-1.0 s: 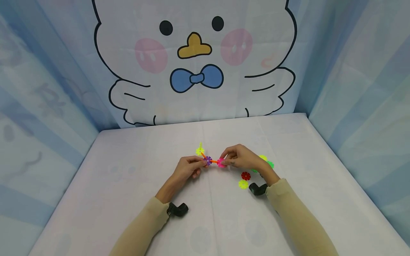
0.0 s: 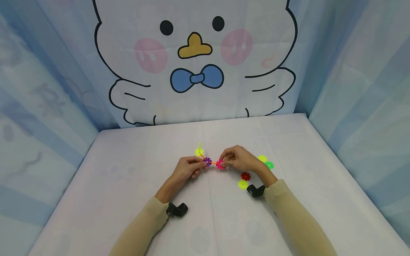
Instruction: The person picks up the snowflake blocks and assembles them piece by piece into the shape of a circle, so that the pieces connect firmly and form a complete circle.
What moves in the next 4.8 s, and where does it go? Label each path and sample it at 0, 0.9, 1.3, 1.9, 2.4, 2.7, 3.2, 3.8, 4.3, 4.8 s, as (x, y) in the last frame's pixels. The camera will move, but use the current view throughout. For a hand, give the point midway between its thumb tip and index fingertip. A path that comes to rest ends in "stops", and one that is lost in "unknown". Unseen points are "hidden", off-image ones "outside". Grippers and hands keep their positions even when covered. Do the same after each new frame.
pink snowflake block: (220, 164) (219, 166) (216, 162) (211, 164) stops
right hand: (221, 164) (221, 165) (219, 161) (216, 164) (215, 164) (225, 161) (246, 158) stops

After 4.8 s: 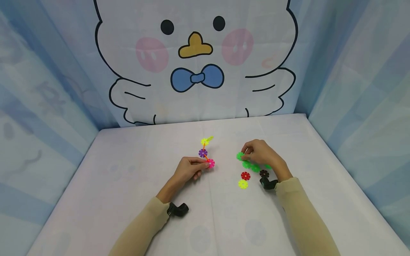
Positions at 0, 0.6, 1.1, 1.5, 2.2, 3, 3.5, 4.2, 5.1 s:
green snowflake block: (241, 156) (221, 159) (217, 160) stops
right hand: (242, 157) (224, 159) (218, 161) (218, 161) (217, 162) (216, 163) (214, 162) (223, 160) (248, 165)

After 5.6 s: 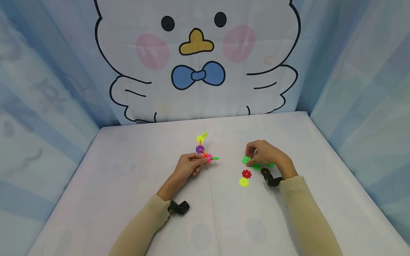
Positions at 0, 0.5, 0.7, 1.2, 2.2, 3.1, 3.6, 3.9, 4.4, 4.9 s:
green snowflake block: (246, 160) (245, 159) (244, 158) (243, 159) (223, 158) (222, 160) stops
right hand: (248, 161) (246, 160) (246, 159) (245, 158) (227, 156) (224, 159) stops

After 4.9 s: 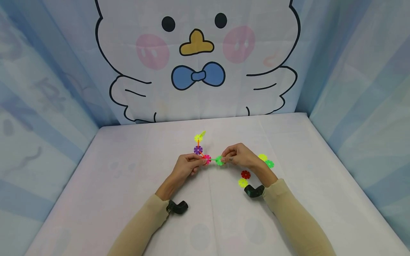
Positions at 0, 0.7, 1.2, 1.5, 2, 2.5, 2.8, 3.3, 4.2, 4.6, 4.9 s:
multicolored snowflake block chain: (198, 150) (199, 149) (203, 143) stops
pink snowflake block: (207, 159) (206, 159) (206, 154) (203, 153) stops
green snowflake block: (219, 161) (218, 161) (217, 162) (213, 162) stops
yellow snowflake block: (263, 157) (263, 157) (263, 157) (263, 157) (263, 157) (263, 157) (263, 157) (262, 157) (251, 155) (232, 158) (224, 160)
right hand: (223, 160) (222, 160) (220, 160) (216, 161) (215, 162) (231, 154) (252, 151) (264, 157) (252, 154) (235, 157) (227, 158)

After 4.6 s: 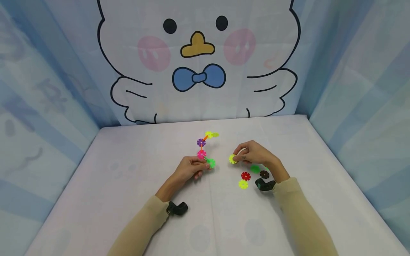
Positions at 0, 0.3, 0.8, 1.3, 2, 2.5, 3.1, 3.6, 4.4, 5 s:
yellow snowflake block: (233, 159) (224, 161) (219, 163) (218, 162) stops
right hand: (235, 158) (227, 159) (222, 162) (222, 162) (221, 163) (220, 163) (219, 164) (218, 163) (239, 165) (258, 168)

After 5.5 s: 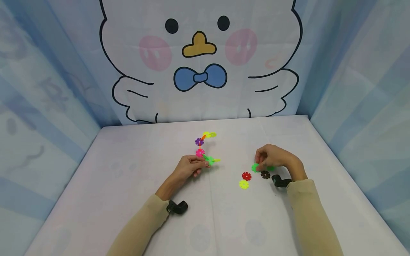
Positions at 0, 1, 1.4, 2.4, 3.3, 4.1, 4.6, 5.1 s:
pink snowflake block: (200, 153) (200, 152) (200, 152) (201, 153) (200, 153) (200, 151) (200, 145) (201, 142)
green snowflake block: (205, 158) (205, 157) (205, 157) (205, 158) (205, 158) (204, 156) (202, 151) (202, 149)
green snowflake block: (210, 161) (210, 161) (210, 161) (210, 162) (209, 162) (209, 161) (205, 156) (203, 154)
yellow snowflake block: (217, 161) (217, 161) (217, 161) (217, 163) (216, 163) (214, 161) (211, 159) (208, 159)
green snowflake block: (255, 167) (238, 161) (229, 162) (223, 164) (222, 164) (221, 163) (216, 161) (213, 163)
right hand: (258, 167) (238, 159) (230, 160) (224, 161) (223, 162) (222, 160) (219, 159) (216, 160)

